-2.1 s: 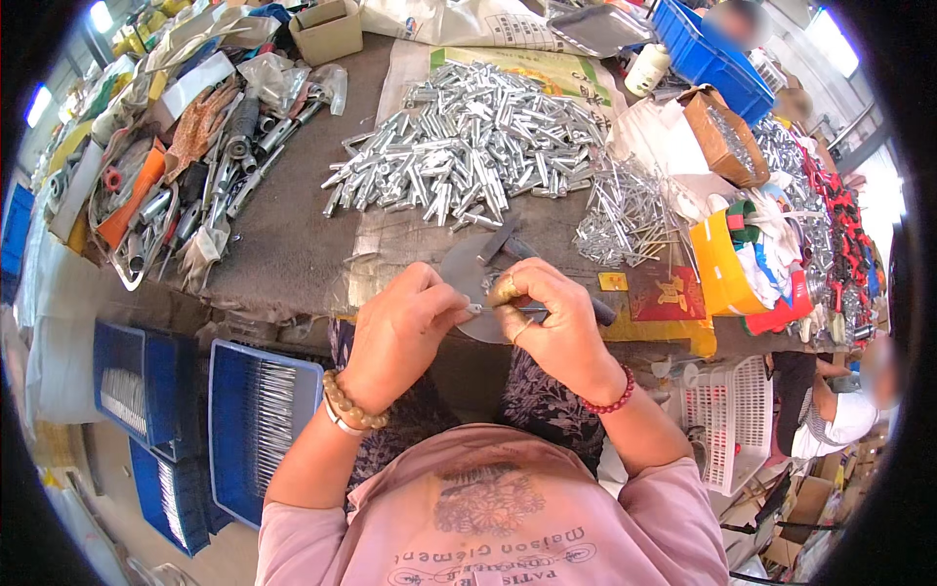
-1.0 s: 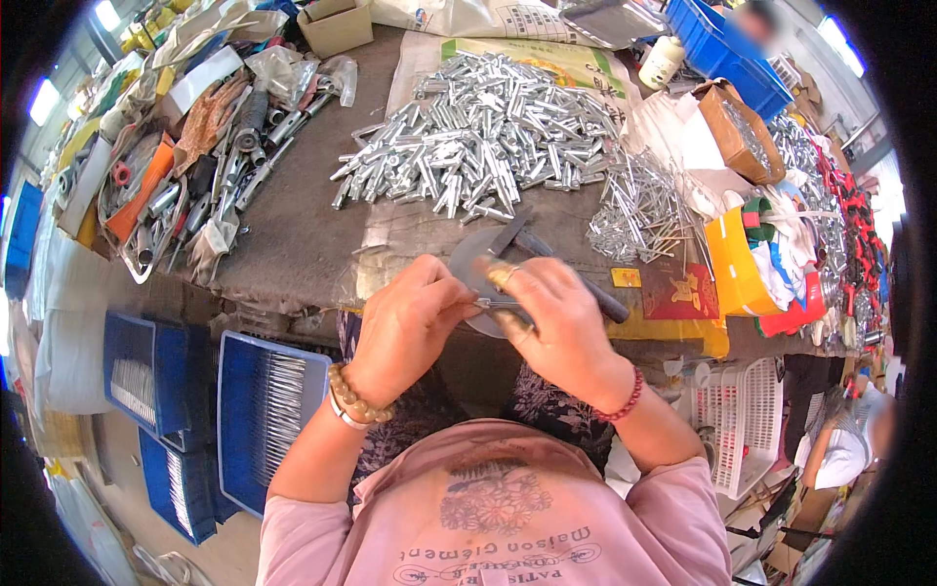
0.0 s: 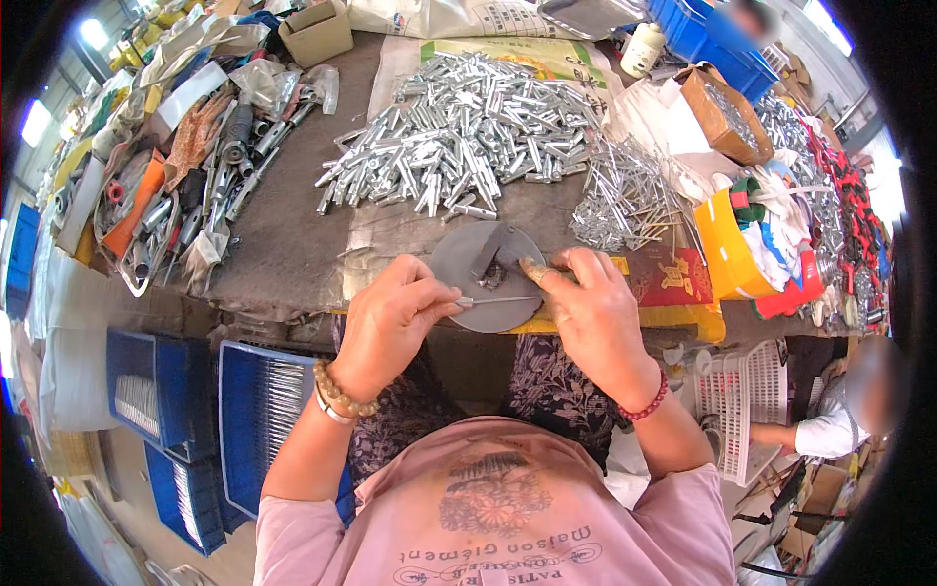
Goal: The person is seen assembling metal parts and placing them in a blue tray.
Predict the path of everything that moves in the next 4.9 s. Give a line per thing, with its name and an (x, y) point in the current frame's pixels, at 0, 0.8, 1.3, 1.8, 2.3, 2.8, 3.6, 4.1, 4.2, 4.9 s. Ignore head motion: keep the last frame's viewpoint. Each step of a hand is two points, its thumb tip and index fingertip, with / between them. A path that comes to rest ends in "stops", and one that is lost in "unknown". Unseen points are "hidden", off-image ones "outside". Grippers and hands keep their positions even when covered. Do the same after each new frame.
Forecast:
silver metal sleeve with hinged rod: (470, 302) (465, 319) (407, 332) (275, 493) hidden hidden hidden hidden hidden hidden
silver metal sleeve: hidden hidden hidden hidden hidden hidden hidden (352, 253) (393, 267) (460, 299)
left hand: (448, 312)/(451, 293) (448, 325)/(426, 280) (401, 345)/(375, 306) (262, 482)/(249, 477) (269, 534)/(275, 541) (214, 431)/(215, 438) (318, 204)/(314, 177) (358, 259)/(356, 216) (393, 272)/(394, 240) (450, 309)/(450, 291)
right hand: (551, 304)/(533, 267) (490, 391)/(493, 370) (477, 397)/(459, 357) (474, 372)/(459, 340) (484, 372)/(468, 346) (491, 368)/(477, 350) (488, 394)/(476, 369) (630, 232)/(629, 215) (625, 219)/(619, 209) (514, 310)/(511, 305)

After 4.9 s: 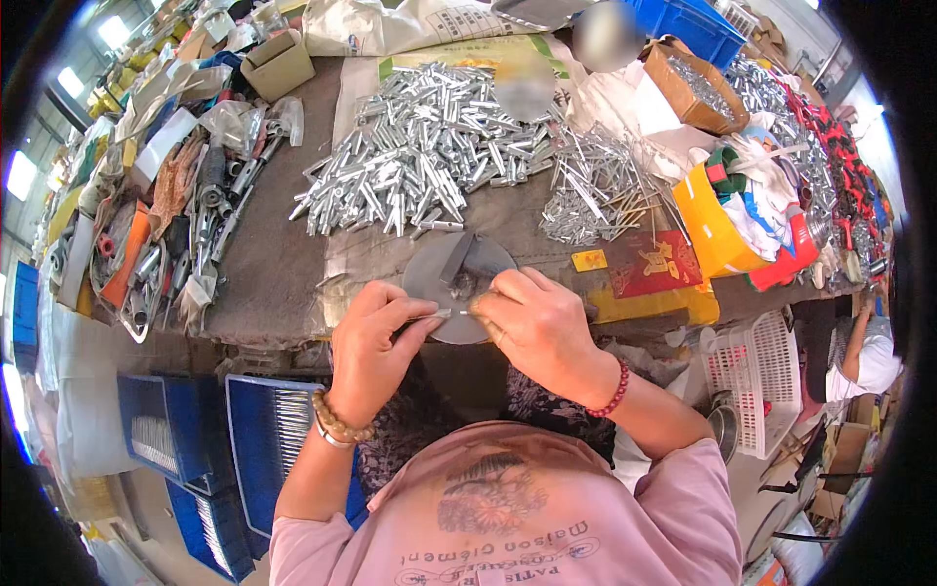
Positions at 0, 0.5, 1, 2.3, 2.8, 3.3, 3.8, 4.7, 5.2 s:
dark-handled hammer: (488, 264) (488, 264) (488, 264) (488, 264) (488, 264) (488, 264) (488, 264) (500, 265) (481, 297)
thin metal rod: (467, 312) (463, 313) (459, 305) (482, 309) (485, 309) hidden hidden (485, 307) (471, 309)
right hand: (492, 318)/(486, 314) (490, 316)/(484, 311) (488, 310)/(490, 309) (595, 254)/(598, 247) (584, 250)/(586, 238) (441, 299)/(417, 265) (455, 299)/(435, 269) (534, 286)/(513, 250) (529, 332)/(489, 300)

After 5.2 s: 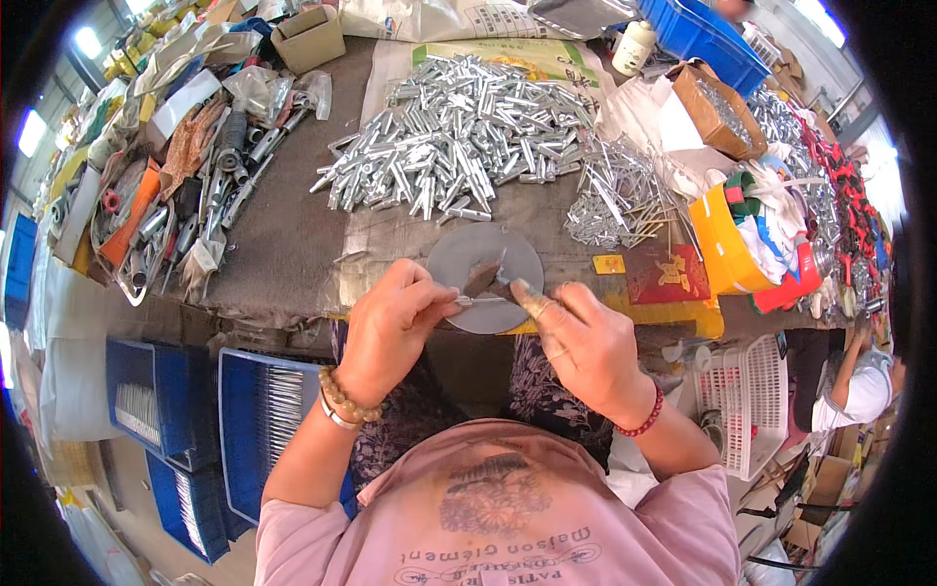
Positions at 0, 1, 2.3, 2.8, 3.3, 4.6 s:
dark-handled hammer: (505, 289) (528, 270) stops
thin metal rod: (490, 300) (476, 360) hidden hidden hidden hidden
left hand: (448, 311)/(447, 295) (444, 330)/(428, 286) (278, 363)/(269, 371) (218, 356)/(228, 356) (337, 209)/(327, 182) (439, 309)/(437, 294)
right hand: (548, 328)/(515, 292) (483, 391)/(484, 373) (542, 319)/(537, 286) (541, 323)/(531, 295) (517, 345)/(503, 326) (627, 260)/(634, 243)

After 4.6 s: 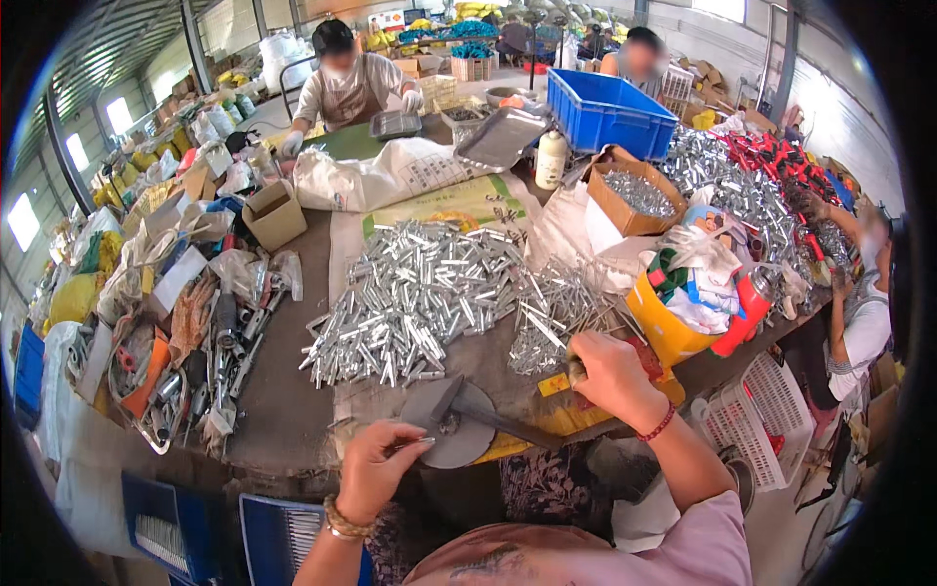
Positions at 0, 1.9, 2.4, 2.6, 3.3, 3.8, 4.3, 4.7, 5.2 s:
dark-handled hammer: (486, 416) (486, 416) (486, 416) (486, 416) (486, 416) (486, 416) (473, 420) (463, 408) (489, 403)
thin metal rod: hidden (450, 441) (464, 438) (463, 437) hidden hidden (462, 434) (464, 433) (461, 462)
right hand: (576, 369)/(577, 353) (484, 432)/(479, 426) (554, 374)/(551, 364) (548, 374)/(546, 365) (451, 438)/(456, 436) (459, 435)/(461, 428) (499, 438)/(473, 422) (493, 437)/(460, 414) (488, 472)/(489, 461)

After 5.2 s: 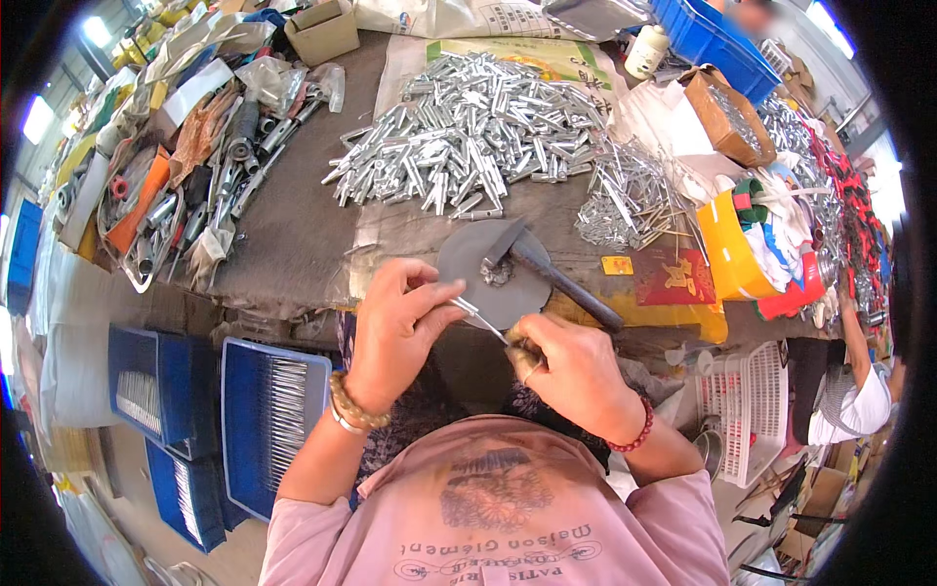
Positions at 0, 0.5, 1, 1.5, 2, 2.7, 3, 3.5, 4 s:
silver metal sleeve: (463, 305) (451, 309) (284, 352) (280, 362) hidden hidden hidden hidden hidden
thin metal rod: (493, 330) (472, 356) hidden hidden hidden hidden hidden hidden hidden
silver metal sleeve: hidden hidden hidden hidden hidden hidden (371, 188) (390, 213) (398, 231)
left hand: (453, 311)/(459, 289) (449, 330)/(422, 284) (295, 365)/(275, 350) (278, 367)/(264, 367) (257, 364)/(248, 369) (381, 164)/(370, 151) (385, 195)/(375, 184) (403, 224)/(394, 197) (387, 247)/(387, 229)
right hand: (520, 350)/(526, 336) (481, 391)/(480, 371) (539, 307)/(533, 273) (550, 308)/(544, 276) (525, 323)/(520, 298) (504, 332)/(493, 308) (500, 334)/(491, 311) (500, 336)/(493, 315) (603, 283)/(602, 264)

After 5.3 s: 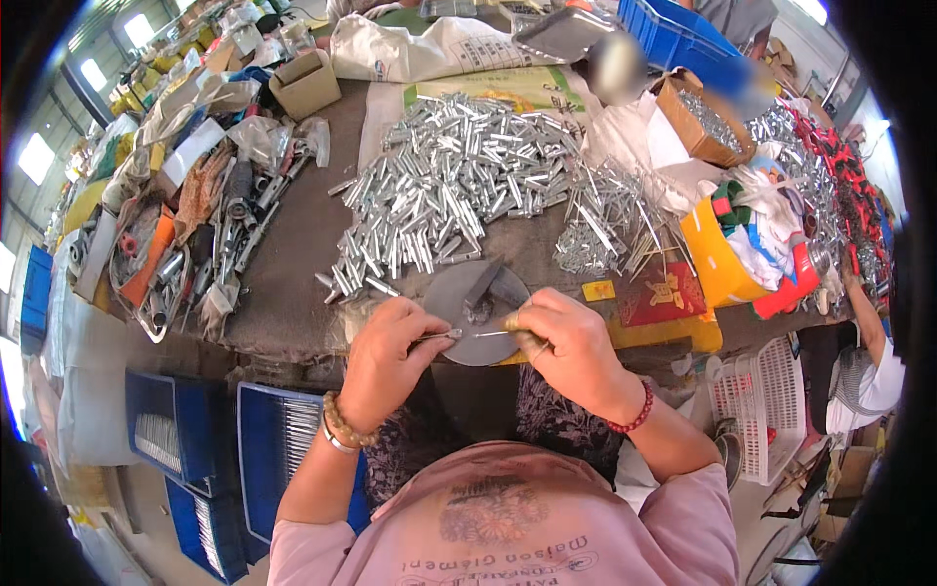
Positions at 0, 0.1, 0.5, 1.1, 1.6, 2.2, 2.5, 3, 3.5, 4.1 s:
dark-handled hammer: (508, 290) (508, 290) (508, 290) (508, 290) (508, 290) (508, 290) (508, 290) (508, 290) (501, 292) (500, 337)
thin metal rod: (496, 333) (493, 335) (481, 347) (471, 344) (483, 340) (486, 340) (485, 340) (484, 341) (482, 342) hidden
right hand: (522, 336)/(519, 325) (525, 347)/(518, 337) (511, 356)/(513, 351) (506, 342)/(504, 339) (565, 282)/(568, 280) (571, 282)/(573, 270) (483, 340)/(484, 330) (476, 339)/(476, 330) (506, 336)/(499, 310) (534, 367)/(497, 335)

